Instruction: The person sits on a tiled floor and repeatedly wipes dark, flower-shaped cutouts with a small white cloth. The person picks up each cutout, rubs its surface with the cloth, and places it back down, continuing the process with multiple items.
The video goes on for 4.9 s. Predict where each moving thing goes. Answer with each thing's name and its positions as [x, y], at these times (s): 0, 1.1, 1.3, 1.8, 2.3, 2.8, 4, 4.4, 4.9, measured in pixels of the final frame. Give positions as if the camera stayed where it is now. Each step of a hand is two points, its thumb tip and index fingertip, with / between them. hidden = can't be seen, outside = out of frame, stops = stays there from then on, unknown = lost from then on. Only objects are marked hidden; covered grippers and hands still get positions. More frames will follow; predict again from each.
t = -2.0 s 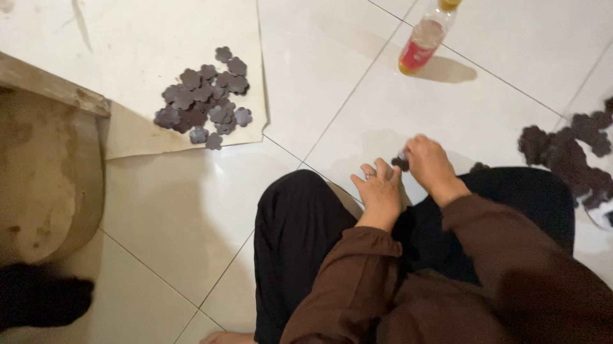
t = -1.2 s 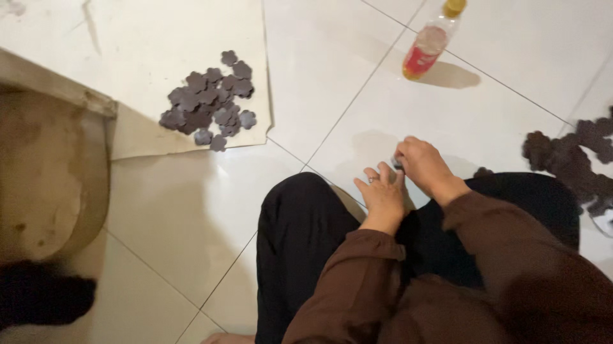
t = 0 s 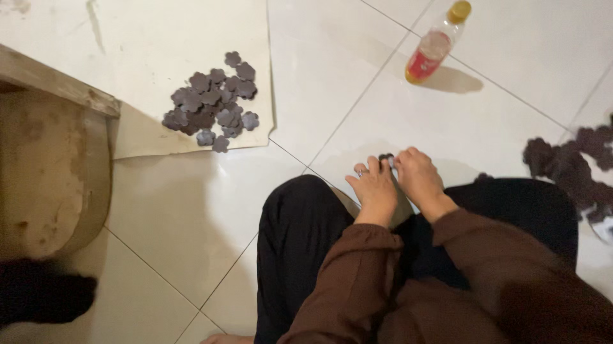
small white cloth: [393, 162] [394, 168] [391, 163] [390, 161] [390, 159] [389, 157] [393, 146] [443, 134] [431, 139]
dark flower-shaped cutout: [386, 160] [387, 158] [385, 159] [385, 158] [386, 157] [384, 157] [387, 159] [387, 161] [394, 148]
left hand: [388, 189]/[381, 162] [381, 182]/[386, 154] [378, 179]/[384, 155] [379, 175]/[382, 156] [378, 173]/[383, 161] [384, 190]/[384, 155] [385, 176]/[385, 168] [374, 157]/[376, 151] [386, 149]/[389, 147]
right hand: [395, 161]/[398, 162] [398, 168]/[400, 169] [394, 158]/[398, 158] [395, 180]/[391, 175] [390, 168]/[388, 165] [393, 158]/[393, 155] [395, 143]/[395, 140] [446, 129]/[442, 128] [434, 134]/[432, 133]

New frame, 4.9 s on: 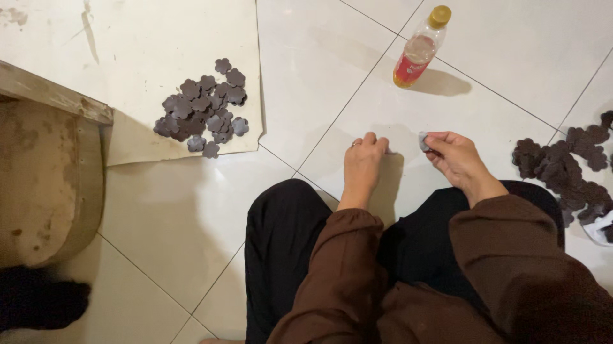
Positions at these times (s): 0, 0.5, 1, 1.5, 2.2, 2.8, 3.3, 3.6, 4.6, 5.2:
small white cloth: [423, 141] [392, 157] [394, 160] [397, 156] [395, 147] [391, 164] [392, 158] [395, 147] [407, 153] [396, 159]
dark flower-shaped cutout: [387, 151] [390, 160] [391, 160] [396, 161] [395, 160] [395, 166] [394, 163] [395, 161] [393, 158] [390, 159]
left hand: [379, 152]/[381, 150] [383, 189]/[387, 173] [392, 203]/[390, 161] [398, 199]/[391, 176] [396, 202]/[389, 162] [402, 210]/[394, 162] [402, 204]/[390, 164] [403, 202]/[390, 165] [400, 211]/[396, 171] [396, 212]/[389, 165]
right hand: [427, 136]/[425, 135] [396, 157]/[397, 155] [398, 156]/[398, 156] [398, 153]/[396, 151] [397, 142]/[395, 143] [394, 162]/[394, 162] [401, 158]/[396, 157] [399, 145]/[398, 146] [411, 153]/[410, 153] [404, 151]/[402, 152]

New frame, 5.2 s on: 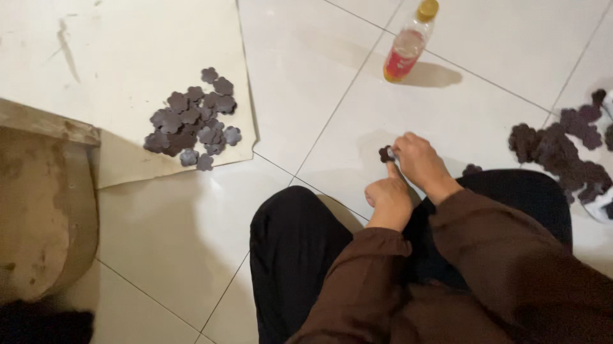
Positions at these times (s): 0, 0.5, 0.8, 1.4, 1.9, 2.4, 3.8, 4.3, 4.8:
small white cloth: [392, 153] [408, 128] [404, 129] [385, 148] [398, 158] [397, 159] [394, 154] [390, 171] [390, 173]
left hand: [397, 206]/[385, 160] [368, 151]/[369, 145] [368, 153]/[375, 145] [378, 177]/[374, 162] [384, 186]/[376, 152] [384, 190]/[377, 150] [380, 178]/[379, 147] stops
right hand: [399, 145]/[398, 146] [410, 126]/[412, 126] [407, 127]/[408, 126] [389, 146]/[391, 143] [403, 154]/[404, 157] [398, 158]/[402, 157] [395, 157]/[398, 155] [393, 170]/[397, 170] [390, 171]/[394, 170]

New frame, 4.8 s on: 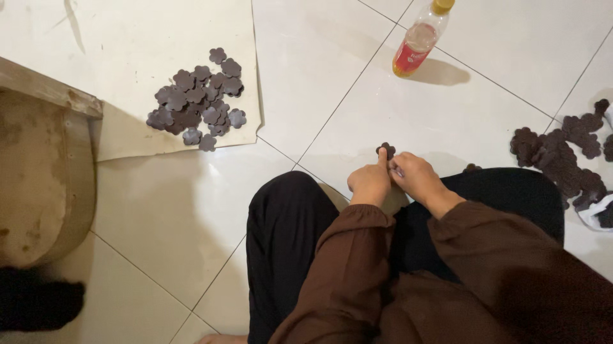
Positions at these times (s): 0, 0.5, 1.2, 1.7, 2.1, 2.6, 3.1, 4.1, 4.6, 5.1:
small white cloth: [390, 170] [390, 156] [414, 142] [389, 162] [390, 157] [380, 164] [376, 162] [377, 167] [375, 163] [374, 157]
dark flower-shaped cutout: [385, 151] [383, 150] [387, 154] [383, 151] [383, 162] [377, 166] [378, 169] stops
left hand: [378, 176]/[381, 143] [380, 179]/[381, 144] [375, 156]/[381, 153] [383, 188]/[377, 156] [377, 179]/[376, 156] [387, 210]/[377, 173] [383, 224]/[380, 180] [384, 220]/[377, 194] [391, 218]/[383, 199] [397, 218]/[388, 206]
right hand: [390, 168]/[394, 168] [392, 154]/[396, 154] [414, 132]/[414, 131] [390, 161]/[393, 160] [393, 152]/[393, 151] [384, 167]/[383, 163] [379, 163]/[376, 161] [383, 165]/[377, 165] [382, 166]/[377, 163] [378, 156]/[376, 154]

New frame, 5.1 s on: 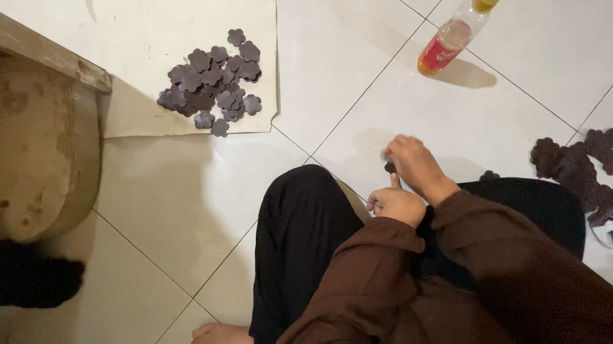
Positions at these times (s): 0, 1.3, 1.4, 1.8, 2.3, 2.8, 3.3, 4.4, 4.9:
small white cloth: [386, 156] [404, 159] [401, 170] [444, 147] [461, 146] [458, 143] [451, 142] [407, 120] [409, 126]
dark flower-shaped cutout: [391, 167] [394, 165] [393, 164] [397, 163] [403, 145] [409, 123] [367, 127] [402, 138] [402, 135]
left hand: [403, 219]/[394, 206] [400, 213]/[396, 185] [403, 209]/[399, 190] [385, 159]/[384, 156] [396, 154]/[399, 154] [401, 128]/[400, 125] [368, 135]/[358, 126] [397, 142]/[393, 141] [397, 144]/[393, 144]
right hand: [390, 155]/[388, 153] [409, 159]/[409, 159] [402, 171]/[403, 170] [445, 142]/[446, 140] [465, 143]/[463, 140] [461, 137]/[459, 134] [456, 137]/[454, 136] [413, 121]/[408, 115] [411, 129]/[408, 120]

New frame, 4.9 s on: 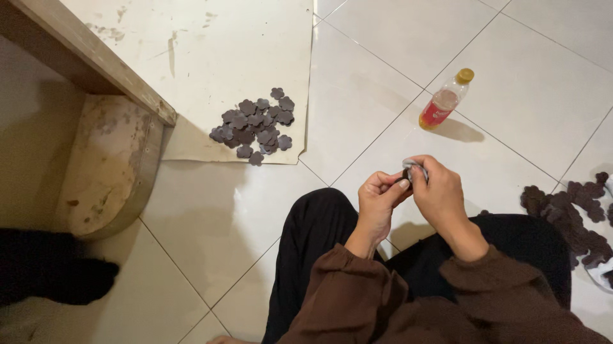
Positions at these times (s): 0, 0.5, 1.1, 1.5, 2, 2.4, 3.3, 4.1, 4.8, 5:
small white cloth: [413, 167] [406, 169] [412, 162] [411, 173] [434, 151] [404, 170] [404, 165] [397, 169] [383, 177] [380, 186]
dark flower-shaped cutout: [407, 175] [406, 181] [417, 184] [415, 182] [412, 179] [402, 177] hidden [408, 162] [399, 163] [399, 164]
left hand: [402, 182]/[400, 182] [408, 182]/[410, 172] [415, 187]/[421, 174] [408, 182]/[415, 171] [407, 183]/[413, 167] [404, 181]/[411, 171] [411, 182]/[417, 173] [372, 171]/[404, 159] [353, 169]/[391, 156] [355, 168]/[390, 155]
right hand: [415, 169]/[412, 163] [413, 173]/[409, 166] [418, 163]/[414, 157] [416, 174]/[411, 164] [435, 148]/[433, 142] [408, 169]/[406, 163] [407, 165]/[410, 162] [403, 173]/[405, 167] [388, 185]/[389, 178] [388, 191]/[386, 184]

